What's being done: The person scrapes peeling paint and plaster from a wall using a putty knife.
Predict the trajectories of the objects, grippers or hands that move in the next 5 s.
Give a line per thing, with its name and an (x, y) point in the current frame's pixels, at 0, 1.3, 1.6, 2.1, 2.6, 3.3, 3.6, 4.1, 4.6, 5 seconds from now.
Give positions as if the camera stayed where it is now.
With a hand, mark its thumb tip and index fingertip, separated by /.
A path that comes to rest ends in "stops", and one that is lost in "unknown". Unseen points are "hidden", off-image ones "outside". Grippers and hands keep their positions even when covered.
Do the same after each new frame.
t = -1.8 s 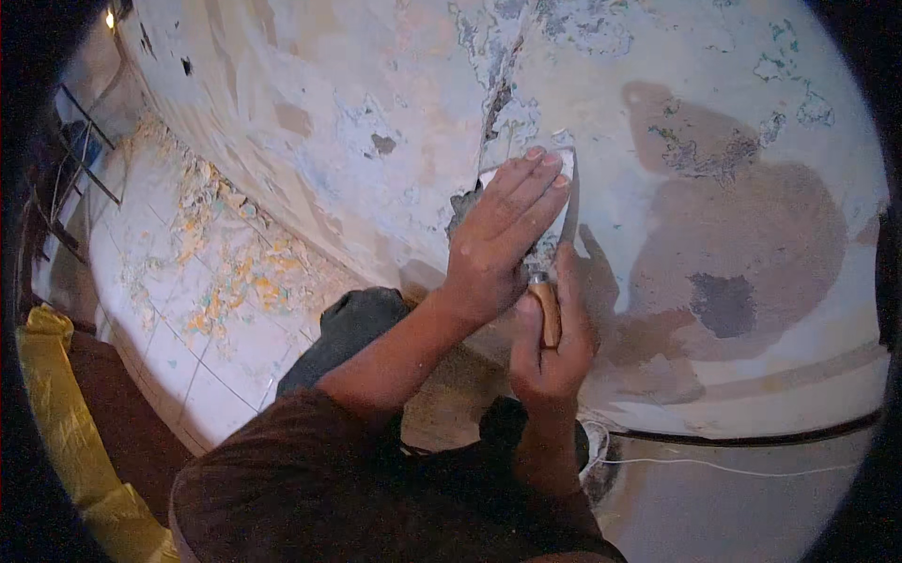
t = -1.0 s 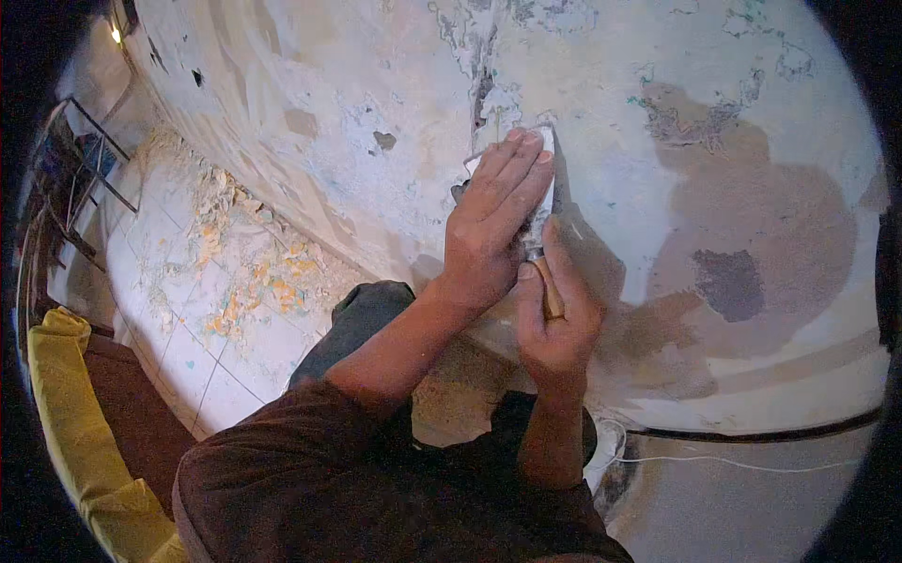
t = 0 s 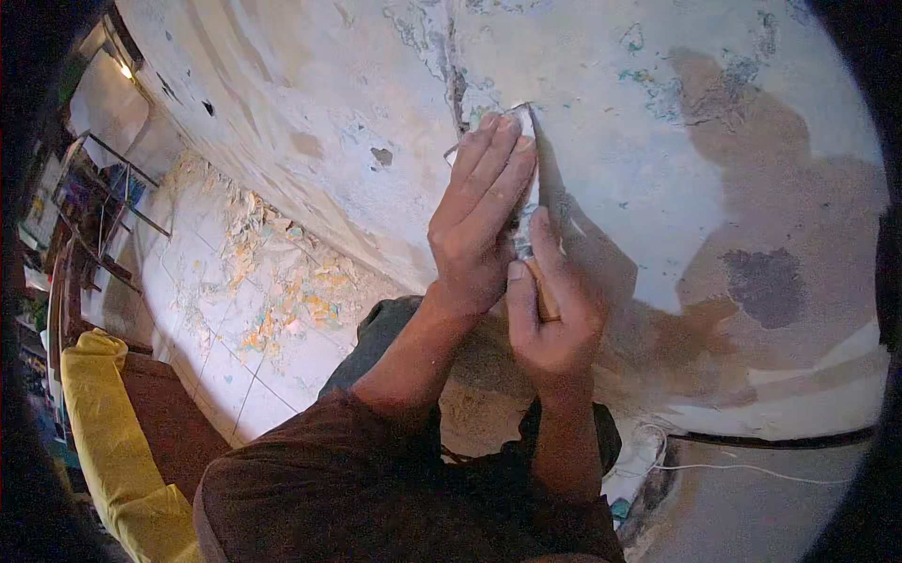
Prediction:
wooden-handled putty knife: (517, 222) (529, 228) (529, 216) (532, 207) (533, 195) (536, 180) (487, 105) (534, 195) (536, 173) (523, 143)
left hand: (527, 191)/(529, 145) (538, 206)/(541, 151) (538, 190)/(541, 137) (538, 177)/(539, 128) (537, 163)/(531, 110) (541, 152)/(532, 92) (493, 75)/(471, 14) (537, 180)/(540, 113) (537, 149)/(534, 79) (517, 97)/(496, 30)
right hand: (522, 268)/(536, 217) (526, 282)/(541, 231) (532, 267)/(550, 214) (544, 256)/(556, 201) (542, 241)/(554, 180) (556, 232)/(562, 172) (520, 166)/(519, 105) (546, 252)/(563, 200) (553, 222)/(566, 167) (550, 179)/(541, 116)

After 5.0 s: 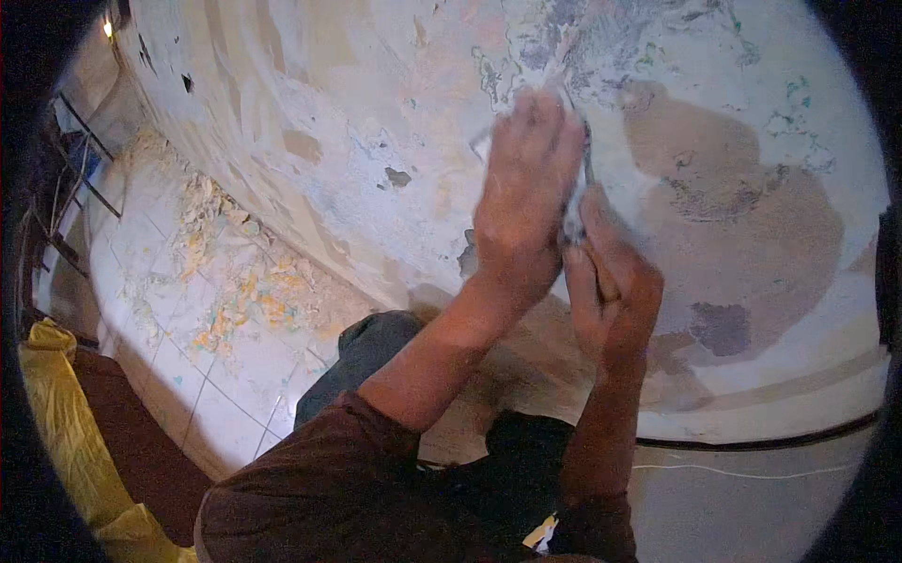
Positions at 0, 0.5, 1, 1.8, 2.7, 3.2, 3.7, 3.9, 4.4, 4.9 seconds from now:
wooden-handled putty knife: (567, 208) (503, 334) (481, 395) (483, 391) (497, 406) (528, 410) (694, 357) (755, 303) (748, 294) (719, 253)
left hand: (570, 168)/(576, 109) (487, 349)/(507, 312) (351, 223)/(323, 180) (377, 300)/(363, 271) (283, 356)/(282, 353) (316, 236)/(325, 224) (497, 364)/(526, 299) (679, 306)/(779, 288) (728, 323)/(706, 287) (686, 249)/(749, 253)
right hand: (577, 239)/(581, 185) (506, 371)/(516, 343) (484, 418)/(481, 396) (484, 400)/(489, 388) (501, 422)/(498, 420) (527, 431)/(521, 425) (660, 400)/(708, 364) (713, 340)/(741, 299) (679, 346)/(710, 295) (632, 318)/(721, 288)

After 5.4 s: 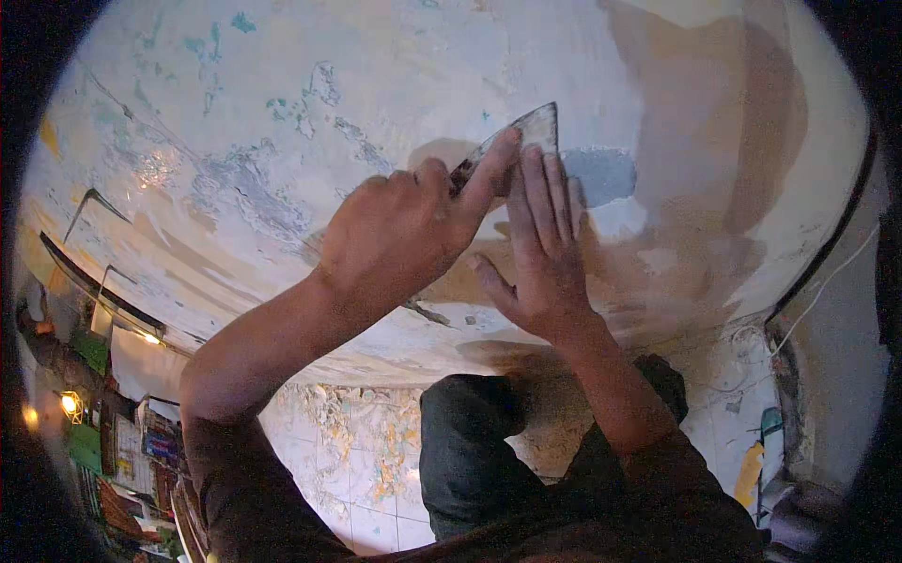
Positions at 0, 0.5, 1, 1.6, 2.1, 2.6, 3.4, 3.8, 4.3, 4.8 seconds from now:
wooden-handled putty knife: (479, 169) (441, 196) (438, 203) (440, 201) (448, 204) (449, 211) (438, 211) (458, 204) (449, 206) (454, 210)
left hand: (437, 205)/(505, 141) (418, 231)/(469, 159) (416, 241)/(462, 167) (417, 241)/(470, 169) (419, 245)/(470, 170) (422, 252)/(474, 184) (415, 248)/(467, 181) (427, 239)/(479, 172) (426, 241)/(475, 176) (435, 246)/(481, 177)
right hand: (479, 259)/(510, 176) (464, 282)/(476, 206) (454, 291)/(473, 207) (453, 289)/(479, 205) (455, 295)/(476, 213) (460, 295)/(475, 217) (464, 292)/(479, 213) (473, 282)/(492, 207) (475, 288)/(490, 205) (468, 288)/(493, 208)

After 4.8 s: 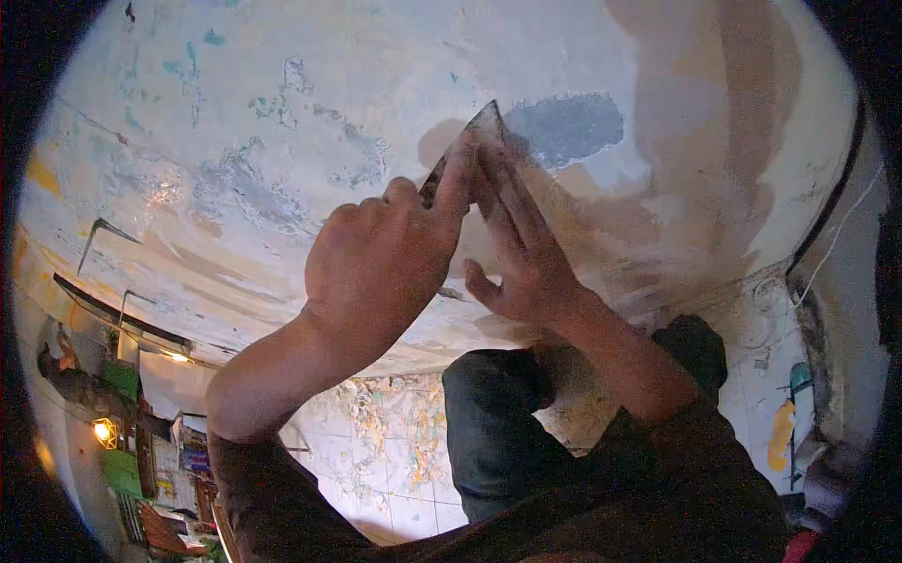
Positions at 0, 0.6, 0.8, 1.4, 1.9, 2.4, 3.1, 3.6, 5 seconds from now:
wooden-handled putty knife: (441, 177) (449, 173) (448, 176) (450, 177) (466, 170) (471, 168) (463, 173) (475, 167) (502, 152)
left hand: (426, 215)/(461, 140) (430, 216)/(463, 139) (434, 218)/(466, 139) (434, 222)/(460, 144) (443, 212)/(487, 134) (450, 213)/(476, 142) (444, 215)/(480, 138) (447, 214)/(484, 137) (472, 195)/(516, 119)
right hand: (468, 255)/(481, 171) (475, 254)/(489, 166) (473, 256)/(484, 167) (471, 257)/(485, 166) (472, 250)/(492, 162) (477, 248)/(496, 159) (473, 248)/(495, 160) (478, 238)/(504, 151) (483, 225)/(519, 140)

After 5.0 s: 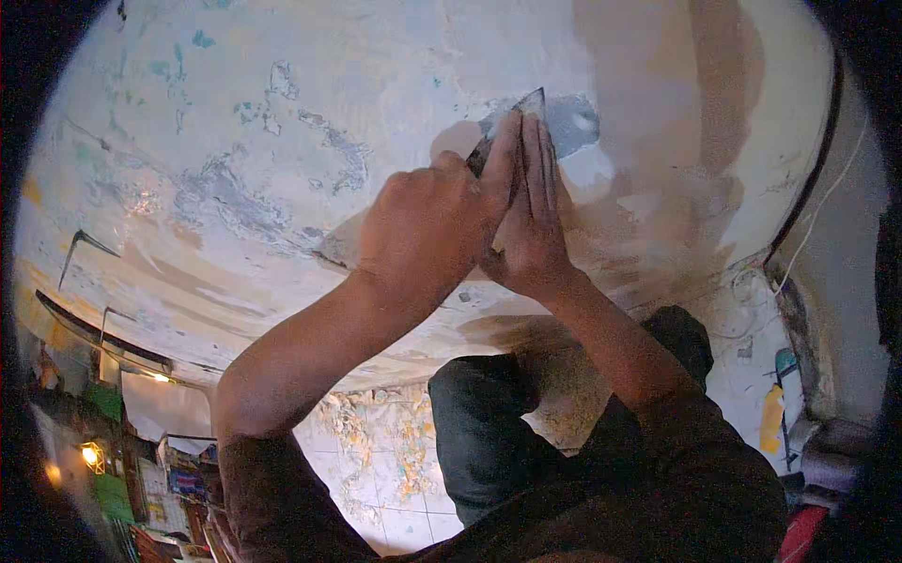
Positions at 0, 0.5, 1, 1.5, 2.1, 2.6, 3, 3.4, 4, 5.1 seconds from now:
wooden-handled putty knife: (483, 155) (468, 158) (478, 158) (529, 133) (557, 130) (509, 317) (506, 314) (475, 243) (471, 262) (477, 263)
left hand: (454, 197)/(497, 122) (449, 204)/(493, 130) (457, 195)/(506, 123) (502, 170)/(560, 102) (536, 167)/(580, 101) (506, 352)/(491, 304) (513, 323)/(503, 286) (490, 241)/(488, 215) stops
right hand: (465, 228)/(499, 143) (466, 232)/(504, 144) (474, 230)/(506, 144) (491, 204)/(546, 115) (507, 178)/(570, 105) (525, 295)/(509, 277) (533, 295)/(518, 283) (517, 285)/(526, 230) (497, 282)/(498, 234) (491, 284)/(502, 231)

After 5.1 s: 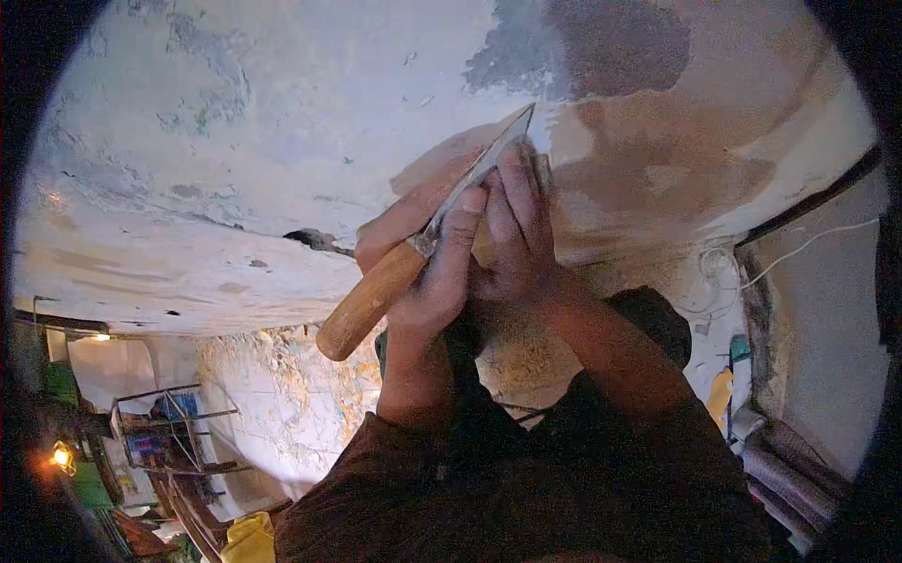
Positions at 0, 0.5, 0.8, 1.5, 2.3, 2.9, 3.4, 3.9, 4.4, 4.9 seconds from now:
wooden-handled putty knife: (434, 229) (412, 231) (425, 234) (426, 239) (443, 237) (431, 251) (429, 254) (440, 241) (424, 246) (416, 258)
left hand: (464, 191)/(454, 157) (463, 189)/(454, 155) (472, 189)/(462, 157) (480, 197)/(472, 163) (482, 205)/(476, 174) (467, 213)/(461, 183) (488, 218)/(482, 189) (481, 216)/(473, 186) (479, 224)/(483, 197) (471, 224)/(471, 197)
right hand: (448, 251)/(477, 183) (450, 253)/(464, 183) (451, 254)/(479, 185) (443, 262)/(471, 190) (444, 266)/(478, 193) (440, 269)/(466, 196) (444, 269)/(474, 203) (433, 280)/(469, 208) (426, 292)/(465, 221) (425, 293)/(455, 221)

